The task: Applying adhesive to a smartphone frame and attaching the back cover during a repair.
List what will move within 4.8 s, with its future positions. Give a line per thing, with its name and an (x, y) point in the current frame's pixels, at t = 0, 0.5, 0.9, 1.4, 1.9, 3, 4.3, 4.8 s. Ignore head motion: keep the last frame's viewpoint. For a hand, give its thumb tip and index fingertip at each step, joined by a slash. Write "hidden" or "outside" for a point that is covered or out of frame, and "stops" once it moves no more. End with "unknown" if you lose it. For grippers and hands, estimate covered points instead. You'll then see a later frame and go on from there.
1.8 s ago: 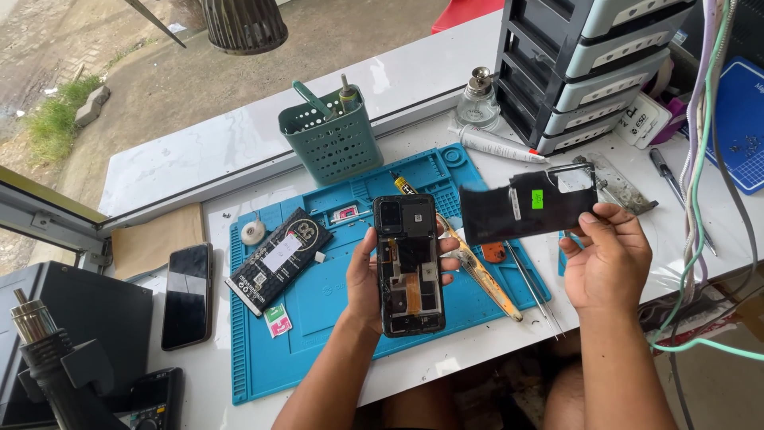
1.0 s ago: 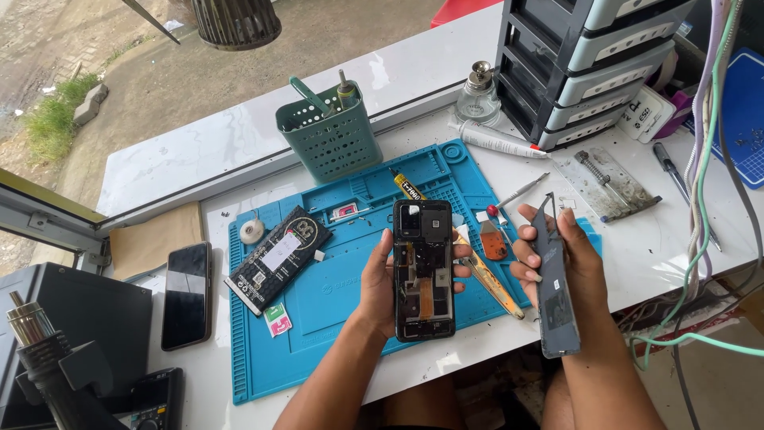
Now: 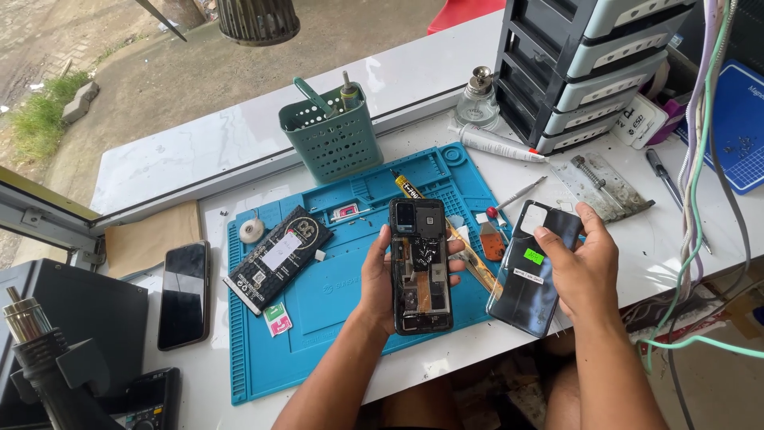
opened black smartphone: (420, 265) (422, 271) (421, 269) (396, 256) (413, 267) (446, 304) (439, 300) (409, 289)
black phone back cover with green sticker: (534, 268) (521, 280) stops
B-7000 glue tube: (501, 146) (501, 146) (496, 150) (495, 193) (505, 233) (529, 230) (535, 215) (576, 198)
small white glue cap: (454, 130) (454, 130) (454, 130) (424, 158) hidden hidden hidden (494, 244)
left hand: (387, 225)/(452, 228) (388, 227)/(461, 234) (381, 227)/(456, 236) (361, 234)/(423, 217) (411, 247)/(443, 240) (463, 308)/(483, 303) (433, 264)/(488, 284) (422, 255)/(420, 281)
right hand: (533, 231)/(577, 208) (526, 176)/(528, 150) (517, 171)/(521, 153) (522, 192)/(524, 181) (533, 210)/(537, 198) (563, 192)/(570, 180) (537, 236)/(522, 198) (570, 210)/(593, 180)

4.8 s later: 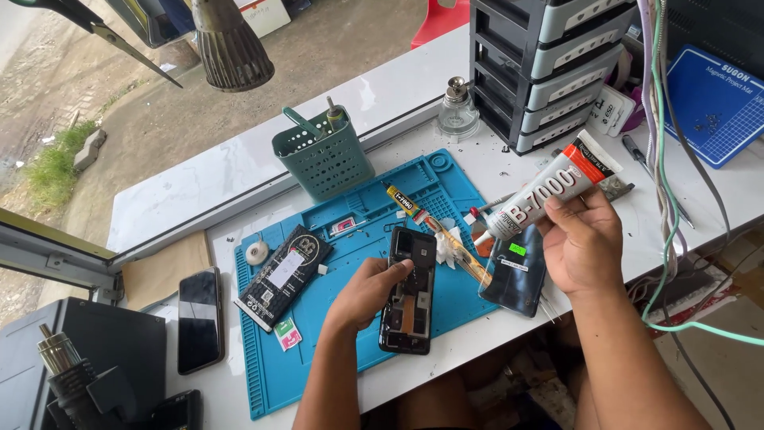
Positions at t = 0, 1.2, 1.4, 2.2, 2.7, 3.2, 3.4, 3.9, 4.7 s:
B-7000 glue tube: (550, 189) (498, 211) (500, 206) (501, 210) (410, 264) (406, 268) (409, 264) (403, 268) (415, 246)
small white glue cap: (481, 240) (436, 254) (434, 254) hidden hidden hidden hidden hidden hidden
left hand: (414, 257)/(417, 282) (434, 252)/(442, 268) (437, 251)/(439, 260) (359, 237)/(361, 251) (361, 251)/(357, 251) stops
right hand: (548, 200)/(567, 170) (496, 218)/(508, 195) (500, 215)/(513, 189) (501, 220)/(523, 187) (409, 277)/(414, 250) (406, 281)/(410, 254) (407, 276)/(412, 251) (395, 282)/(403, 253) (410, 259)/(421, 233)

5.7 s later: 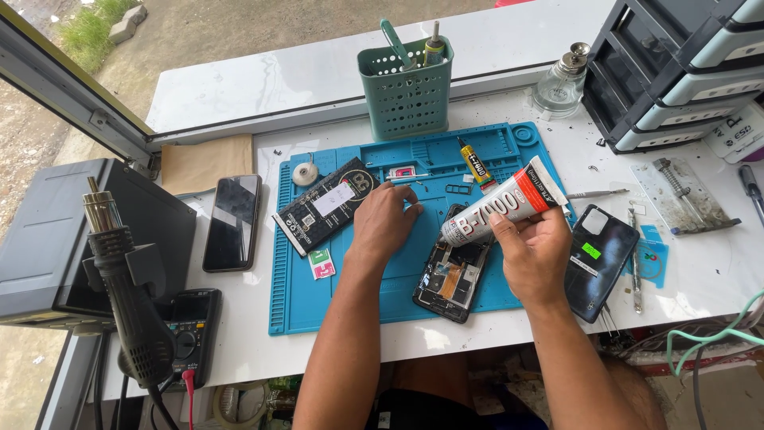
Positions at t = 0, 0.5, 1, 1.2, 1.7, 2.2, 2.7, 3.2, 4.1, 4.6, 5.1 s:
B-7000 glue tube: (503, 205) (507, 201) (509, 200) (511, 199) (514, 193) (518, 192) (521, 190) (534, 192) (565, 198) (575, 203) (573, 207)
right hand: (490, 216)/(516, 192) (498, 211)/(524, 190) (502, 210)/(529, 189) (503, 208)/(532, 188) (504, 203)/(537, 183) (508, 203)/(539, 184) (509, 200)/(543, 182) (524, 201)/(556, 184) (554, 208)/(585, 192) (563, 212)/(597, 194) (556, 219)/(587, 200)

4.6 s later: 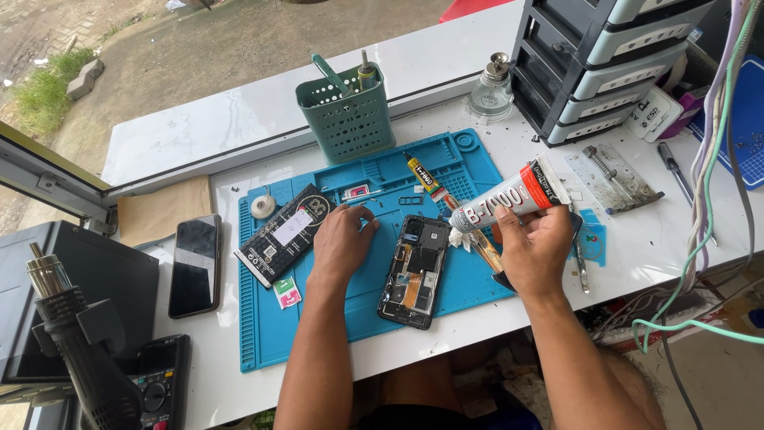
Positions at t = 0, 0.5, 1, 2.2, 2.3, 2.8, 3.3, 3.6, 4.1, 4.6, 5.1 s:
B-7000 glue tube: (509, 198) (506, 203) (505, 209) (497, 221) (496, 221) (494, 227) (492, 232) (459, 259) (430, 266) (430, 268) (435, 270)
right hand: (499, 208)/(527, 188) (493, 216)/(518, 194) (495, 223)/(518, 199) (488, 233)/(508, 208) (488, 234)/(506, 209) (484, 238)/(502, 212) (487, 246)/(500, 220) (456, 270)/(467, 238) (426, 279)/(438, 249) (426, 281)/(438, 251) (430, 284)/(443, 254)

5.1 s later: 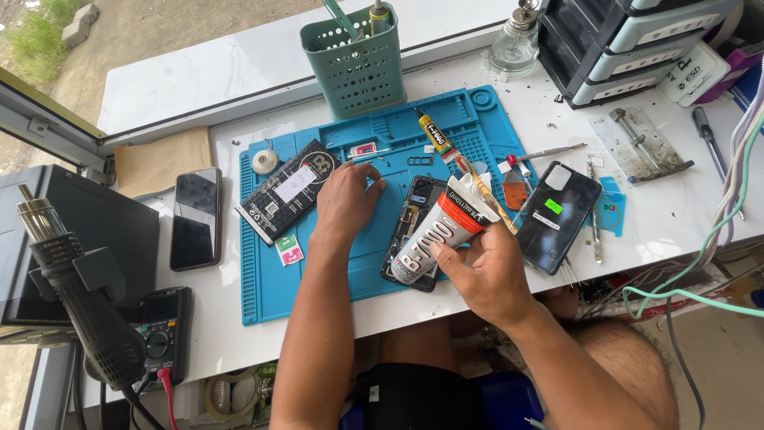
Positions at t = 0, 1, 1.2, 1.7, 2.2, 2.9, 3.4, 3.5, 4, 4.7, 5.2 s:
B-7000 glue tube: (442, 234) (457, 232) (459, 232) (468, 230) (480, 223) (489, 213) (495, 206) (497, 204) (505, 198) (528, 185) (544, 169)
left hand: (380, 184)/(377, 180) (380, 184)/(378, 180) (380, 184)/(378, 181) (378, 184)/(378, 181) (377, 183)/(377, 179) (377, 183)/(377, 179) (378, 182)/(376, 179) (378, 182)/(376, 179) (377, 182)/(376, 178) (377, 182)/(375, 180) (435, 187)/(429, 182)
right hand: (436, 248)/(451, 218) (455, 246)/(467, 213) (458, 242)/(468, 209) (466, 243)/(477, 210) (475, 233)/(486, 198) (482, 222)/(499, 191) (491, 214)/(508, 185) (491, 212)/(510, 184) (495, 205)/(517, 178) (525, 182)/(540, 166) (567, 168)/(552, 152)

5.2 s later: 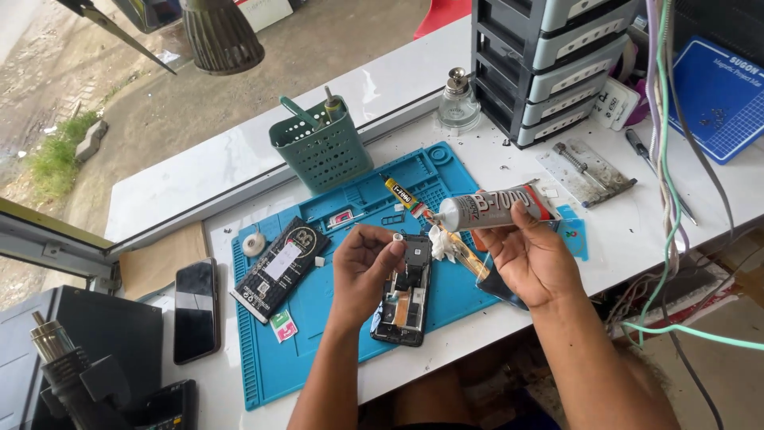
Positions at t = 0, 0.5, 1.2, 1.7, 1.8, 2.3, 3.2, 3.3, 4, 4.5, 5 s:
B-7000 glue tube: (498, 209) (484, 214) (478, 217) (477, 218) (477, 218) (478, 219) (482, 217) (482, 217) (483, 217) (490, 218) (493, 218)
small white glue cap: (398, 239) (393, 239) (393, 239) (393, 238) (393, 238) (393, 240) (402, 247) (405, 248) (407, 246) (412, 246) (419, 250)
left hand: (399, 245)/(395, 241) (393, 239)/(398, 234) (388, 239)/(393, 238) (388, 239)/(393, 237) (388, 239)/(393, 238) (391, 239)/(393, 240) (413, 248)/(408, 242) (416, 249)/(410, 238) (422, 261)/(403, 232) (417, 253)/(417, 238) (425, 257)/(427, 243)
right hand: (516, 206)/(503, 193) (509, 208)/(491, 198) (500, 211)/(483, 203) (498, 210)/(483, 202) (498, 210)/(484, 200) (496, 211)/(483, 203) (491, 219)/(488, 198) (490, 221)/(488, 199) (491, 220)/(487, 206) (494, 223)/(493, 205) (497, 223)/(496, 208)

